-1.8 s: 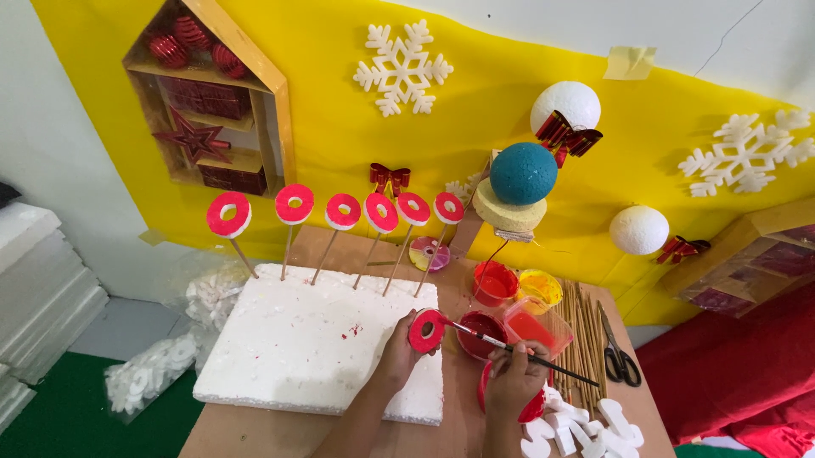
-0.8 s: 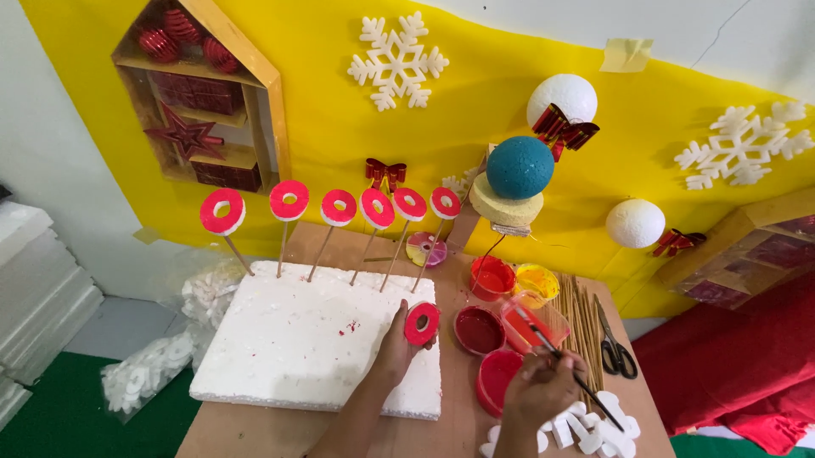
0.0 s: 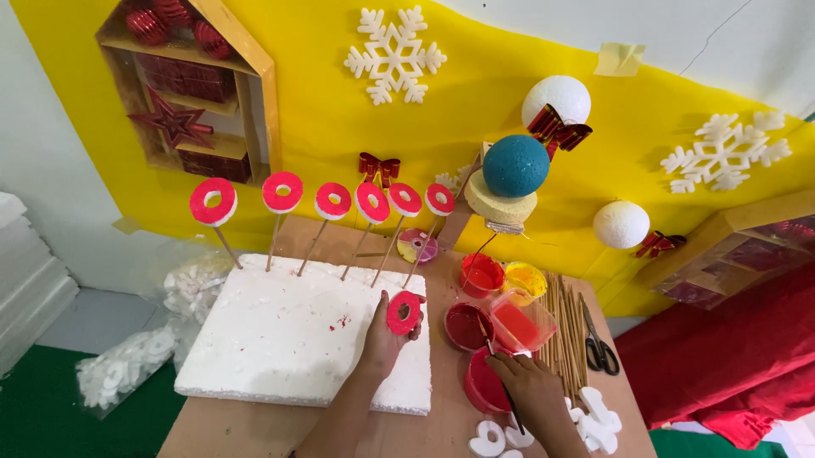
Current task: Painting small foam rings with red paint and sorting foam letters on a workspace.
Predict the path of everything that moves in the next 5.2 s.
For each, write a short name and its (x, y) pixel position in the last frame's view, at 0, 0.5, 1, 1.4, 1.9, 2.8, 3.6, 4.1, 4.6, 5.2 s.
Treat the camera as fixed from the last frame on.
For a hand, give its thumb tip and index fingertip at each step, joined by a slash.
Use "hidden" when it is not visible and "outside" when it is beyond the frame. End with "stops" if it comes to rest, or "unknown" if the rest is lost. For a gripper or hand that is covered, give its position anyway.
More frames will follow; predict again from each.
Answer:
red painted foam ring: (404, 313) (401, 309) (403, 308) (405, 307) (411, 301) (404, 295) (391, 291) stops
left hand: (384, 291)/(415, 301) (383, 291)/(418, 296) (384, 292)/(416, 293) (387, 291)/(416, 289) (401, 297)/(414, 286) (392, 295)/(405, 286) (370, 287)/(395, 289) stops
right hand: (509, 386)/(489, 357) (532, 382)/(502, 354) (558, 331)/(572, 337) (558, 330)/(570, 342) (557, 334)/(558, 340) (511, 373)/(508, 366) (427, 363)/(427, 353) (423, 366)/(422, 356) stops

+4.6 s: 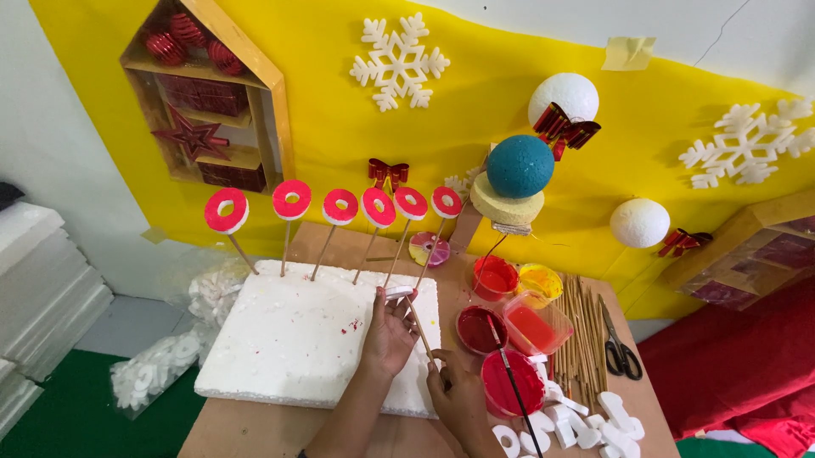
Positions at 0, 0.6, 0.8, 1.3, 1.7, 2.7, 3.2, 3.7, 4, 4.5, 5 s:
left hand: (379, 288)/(402, 294) (382, 288)/(399, 292) (382, 289)/(398, 291) (385, 290)/(401, 290) (388, 290)/(395, 294) (393, 292)/(400, 286) stops

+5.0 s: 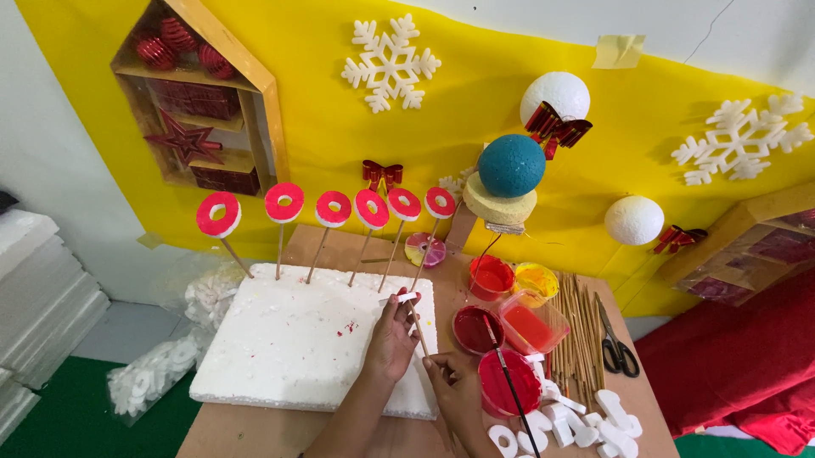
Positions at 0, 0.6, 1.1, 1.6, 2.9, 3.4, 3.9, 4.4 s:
red painted foam ring: (400, 296) (400, 297) (400, 296) (400, 298) (395, 292) (394, 291) (433, 275) (333, 248)
wooden skewer: (428, 359) (430, 359) (431, 359) (431, 359) (424, 358) (422, 357) (414, 346) (291, 292)
left hand: (393, 296)/(406, 294) (393, 296)/(407, 294) (393, 295)/(408, 294) (394, 296)/(407, 293) (384, 292)/(396, 290) (383, 290)/(398, 291) (320, 314)/(330, 295) (225, 349)/(218, 337)
right hand: (426, 360)/(425, 367) (424, 361)/(427, 365) (426, 361)/(428, 362) (427, 361)/(429, 362) (421, 365)/(421, 367) (422, 362)/(417, 363) (410, 356)/(410, 354) (280, 300)/(281, 301)

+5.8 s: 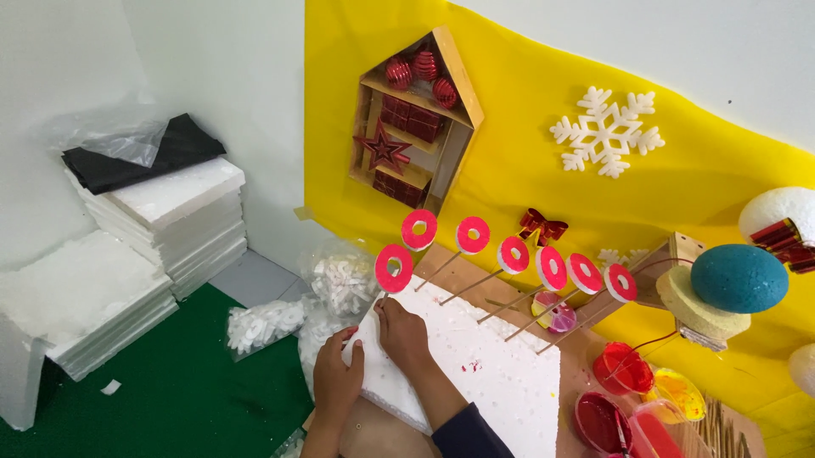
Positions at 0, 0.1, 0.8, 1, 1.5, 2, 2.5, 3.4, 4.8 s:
wooden skewer: (385, 298) (386, 298) (387, 304) (387, 306) (392, 308) (403, 320) (431, 399) stops
clear plastic bag of white foam letters: (289, 447) (289, 447) (289, 447) (289, 447) (289, 447) (289, 447) outside outside outside
left hand: (357, 343)/(356, 329) (358, 343)/(357, 329) (358, 346)/(357, 331) (357, 346)/(357, 331) (358, 347)/(358, 332) (358, 345)/(358, 332) (311, 356)/(304, 337) outside outside/(313, 436)
right hand: (379, 309)/(382, 311) (379, 308)/(382, 309) (378, 308)/(381, 316) (377, 310)/(380, 315) (378, 310)/(381, 317) (393, 320)/(386, 308) (394, 371)/(381, 360) outside outside

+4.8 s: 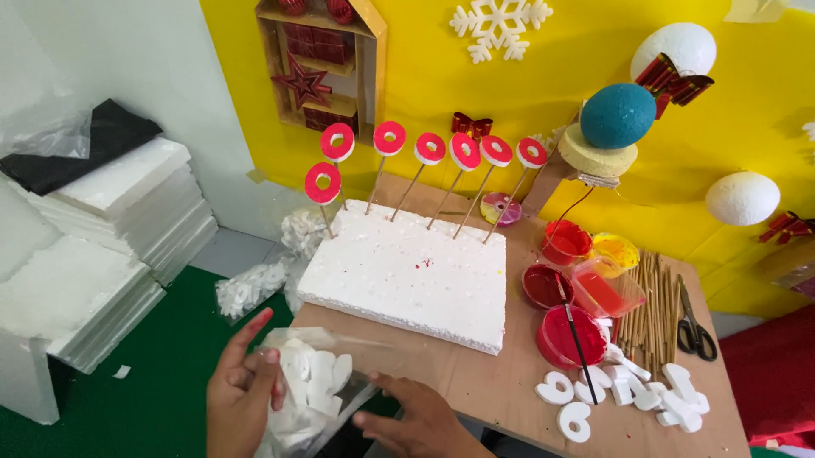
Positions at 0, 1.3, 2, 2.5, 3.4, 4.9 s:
clear plastic bag of white foam letters: (312, 392) (357, 377) (368, 372) (370, 365) (361, 365) (367, 382)
right hand: (365, 432)/(360, 415) (456, 265)/(480, 303) (482, 262)/(436, 290) (449, 353)/(443, 344) (463, 317)/(458, 310) (414, 360)/(390, 346)

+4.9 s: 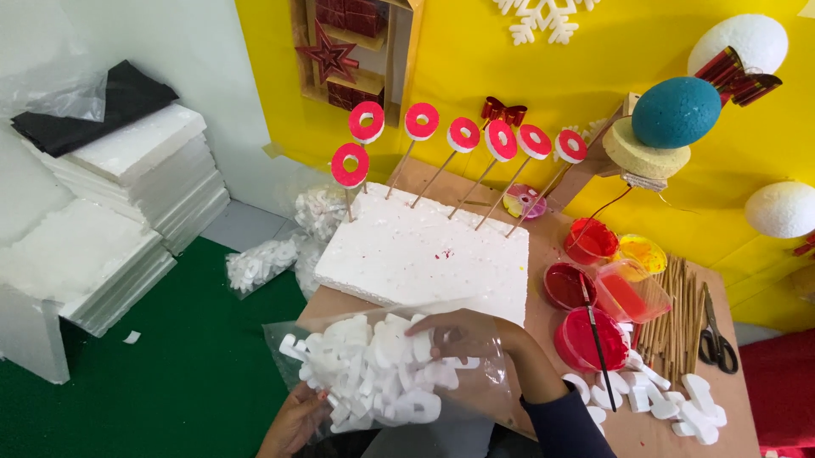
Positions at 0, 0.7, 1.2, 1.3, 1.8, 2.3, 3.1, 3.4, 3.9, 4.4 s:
clear plastic bag of white foam letters: (379, 369) (373, 360) (370, 365) (370, 366) (371, 369) (372, 363) (362, 362) (360, 361) stops
left hand: (324, 391)/(324, 378) (320, 384)/(323, 370) (323, 386)/(326, 364) (323, 386)/(326, 369) (318, 387)/(323, 367) (316, 387)/(320, 382) (313, 386)/(318, 365) (313, 387)/(319, 364) (317, 380)/(315, 353) (316, 381)/(321, 357)
right hand: (433, 354)/(408, 337) (475, 303)/(454, 307) (429, 346)/(389, 315) (418, 348)/(387, 320) (435, 362)/(433, 367) (468, 293)/(453, 320) (432, 352)/(426, 349) (419, 371)/(422, 366) (420, 382)/(425, 381) (429, 348)/(427, 364)

